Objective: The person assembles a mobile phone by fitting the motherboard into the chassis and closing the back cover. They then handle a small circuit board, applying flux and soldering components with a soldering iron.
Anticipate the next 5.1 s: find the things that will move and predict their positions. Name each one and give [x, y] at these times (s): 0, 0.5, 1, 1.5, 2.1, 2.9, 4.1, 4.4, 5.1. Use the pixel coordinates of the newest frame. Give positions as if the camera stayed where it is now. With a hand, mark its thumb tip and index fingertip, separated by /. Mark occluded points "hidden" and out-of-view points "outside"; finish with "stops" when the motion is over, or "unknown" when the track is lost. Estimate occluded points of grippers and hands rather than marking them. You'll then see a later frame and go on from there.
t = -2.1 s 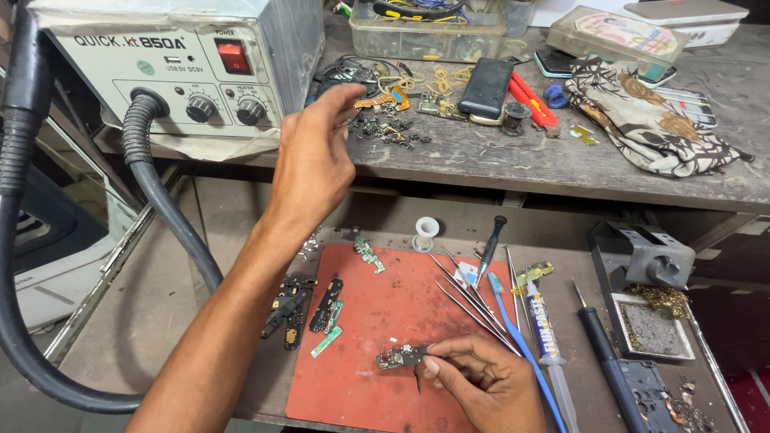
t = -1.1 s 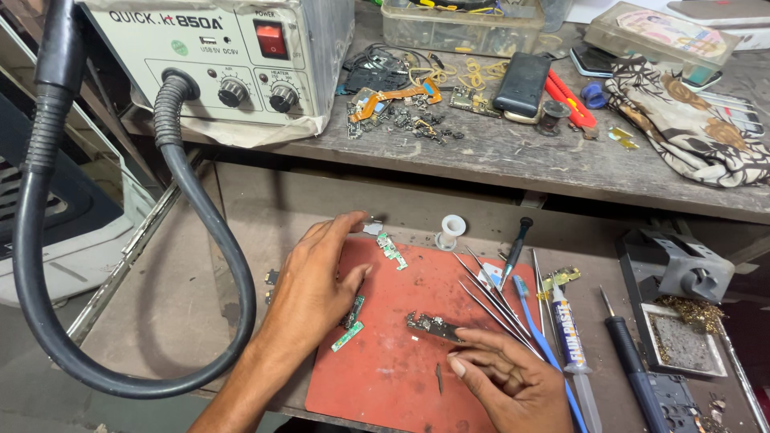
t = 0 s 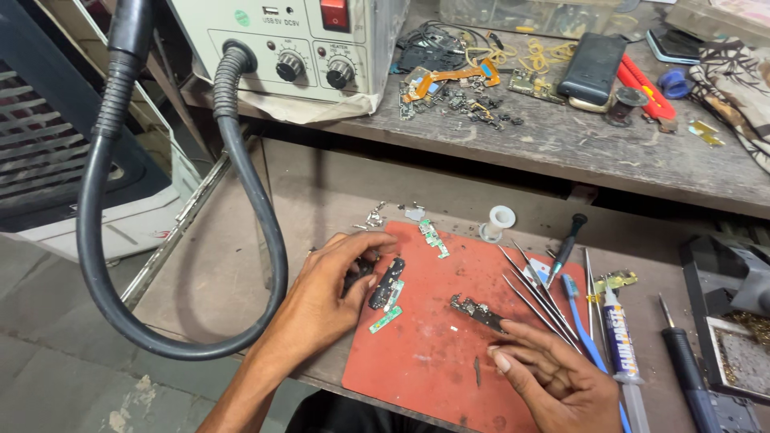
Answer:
dark phone circuit board with charging port: [480, 314] [479, 313] [480, 311] [478, 311] [479, 311] [478, 311] [477, 309] [477, 305] [495, 291]
narrow green circuit board strip: [385, 320] [385, 320] [385, 320] [385, 320] [397, 313] [399, 315] [410, 309] [412, 305] [448, 297]
left hand: [373, 283]/[390, 240] [367, 312]/[394, 251] [359, 331]/[400, 263] [366, 334]/[402, 253] [372, 331]/[400, 247] [384, 329]/[403, 254] [398, 326]/[410, 261] [408, 328]/[421, 256] [429, 310]/[442, 283]

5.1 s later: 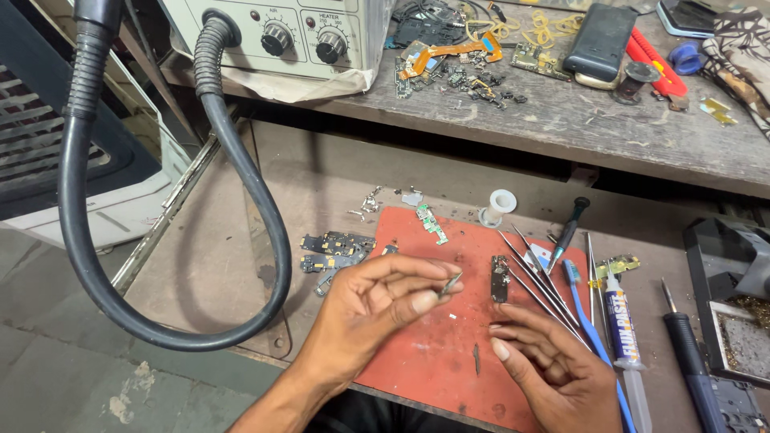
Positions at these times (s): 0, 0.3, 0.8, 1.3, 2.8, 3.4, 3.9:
narrow green circuit board strip: [449, 285] [450, 280] [481, 306] [507, 333] [511, 328] stops
left hand: [430, 301]/[444, 272] [417, 277]/[428, 280] [470, 326]/[471, 291] [509, 361]/[501, 315] [504, 327]/[516, 314] [489, 328]/[499, 314] [492, 326]/[501, 317]
right hand: [503, 351]/[507, 312] [505, 351]/[509, 311] [514, 351]/[512, 317] [529, 348]/[509, 336] [527, 358]/[511, 341] [528, 353]/[516, 325] [538, 344]/[514, 325]

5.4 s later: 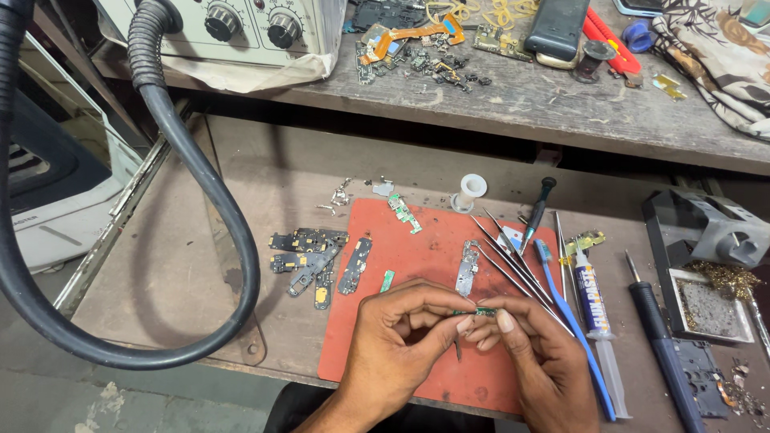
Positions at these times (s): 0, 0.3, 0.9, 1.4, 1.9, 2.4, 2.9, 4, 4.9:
dark phone circuit board with charging port: [467, 268] [467, 268] [467, 268] [467, 268] [467, 268] [471, 249] [505, 279] [496, 296] [495, 287]
narrow green circuit board strip: [479, 312] [462, 299] [403, 263] [414, 249] [407, 245] stops
left hand: [461, 323]/[468, 306] [450, 311]/[451, 299] [398, 274]/[397, 256] [405, 262]/[401, 253] [479, 308]/[476, 254] [455, 280]/[456, 231] [464, 290]/[468, 251] [489, 313]/[489, 268] [484, 304]/[480, 268]
right hand: [502, 320]/[483, 305] [520, 308]/[509, 287] [528, 307]/[523, 286] [526, 313]/[523, 289] [522, 316]/[525, 289] [521, 317]/[523, 288] [520, 317]/[531, 276] [522, 319]/[521, 288] [612, 336]/[626, 307]

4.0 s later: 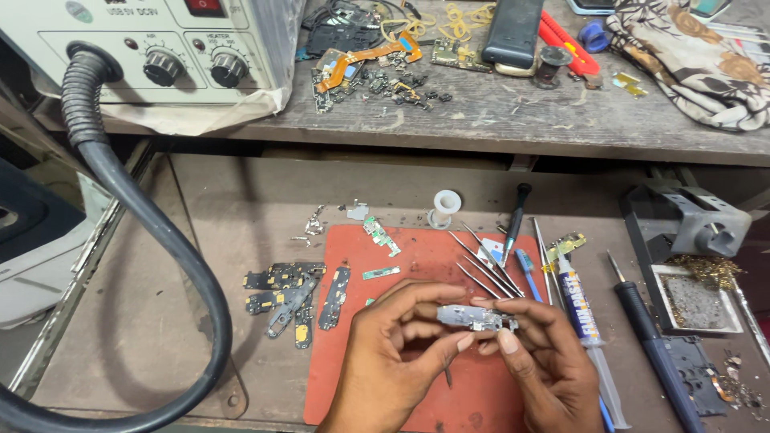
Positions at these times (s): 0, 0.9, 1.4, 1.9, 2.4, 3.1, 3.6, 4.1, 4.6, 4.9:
dark phone circuit board with charging port: [476, 319] [475, 310] [476, 303] [477, 306] [476, 307] [468, 308] [465, 306] [449, 303] [440, 299] [437, 302]
blue and black soldering iron: [641, 330] [641, 330] [644, 327] [671, 317] [726, 311] outside [687, 311] [580, 310] [571, 346] [572, 345]
left hand: [469, 340]/[466, 292] [465, 328]/[458, 291] [464, 321]/[457, 285] [466, 322]/[458, 287] [462, 323]/[457, 288] [453, 328]/[447, 293] [447, 330]/[445, 299] [432, 325]/[433, 298] [423, 318]/[425, 297] [425, 320]/[418, 287]
right hand: [506, 338]/[503, 305] [597, 348]/[608, 316] [647, 367]/[675, 362] [669, 352]/[696, 342] [739, 318]/[746, 298] outside outside/[750, 291] [596, 282]/[538, 283] [563, 321]/[585, 328] [570, 333]/[573, 306]

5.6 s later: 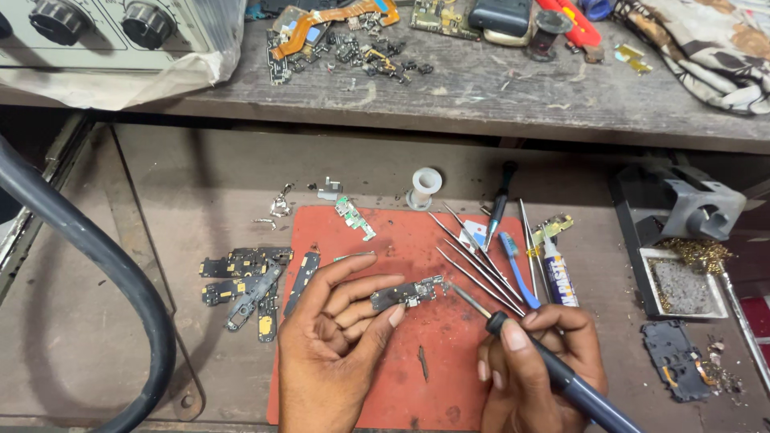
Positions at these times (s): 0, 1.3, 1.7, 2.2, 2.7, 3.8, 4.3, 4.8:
blue and black soldering iron: [549, 366] [528, 361] [528, 362] [526, 364] [526, 365] [528, 368] stops
left hand: [394, 316]/[371, 263] [391, 315]/[385, 281] [391, 315]/[387, 284] [393, 318]/[387, 284] [393, 320]/[386, 284] [388, 320]/[381, 284] stops
right hand: [514, 328]/[534, 323] [488, 336]/[492, 328] [489, 337]/[494, 331] [488, 340]/[493, 331] [486, 339]/[492, 333] [490, 341]/[496, 337] [488, 344]/[493, 338] [483, 348]/[490, 341]

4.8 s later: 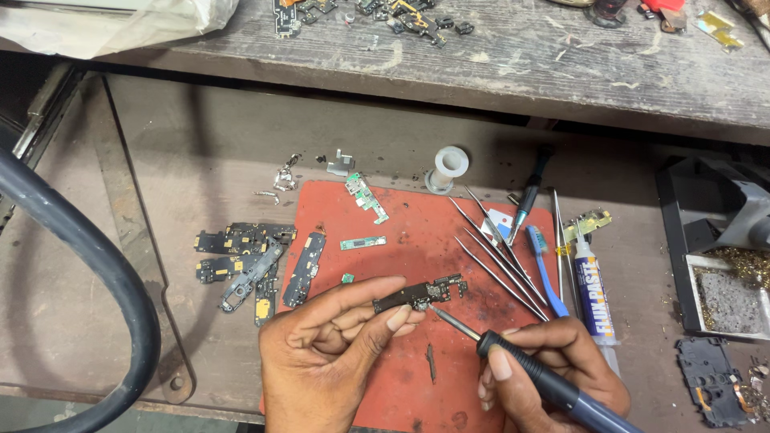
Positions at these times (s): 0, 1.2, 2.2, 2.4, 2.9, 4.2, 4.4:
blue and black soldering iron: [547, 382] [540, 390] [542, 390] [541, 391] [543, 389] [540, 389] [533, 390]
right hand: [500, 351]/[508, 344] [492, 357]/[508, 346] [498, 357]/[514, 347] [497, 357]/[513, 347] [498, 357]/[514, 347] [495, 358]/[512, 343] [485, 360]/[507, 345]

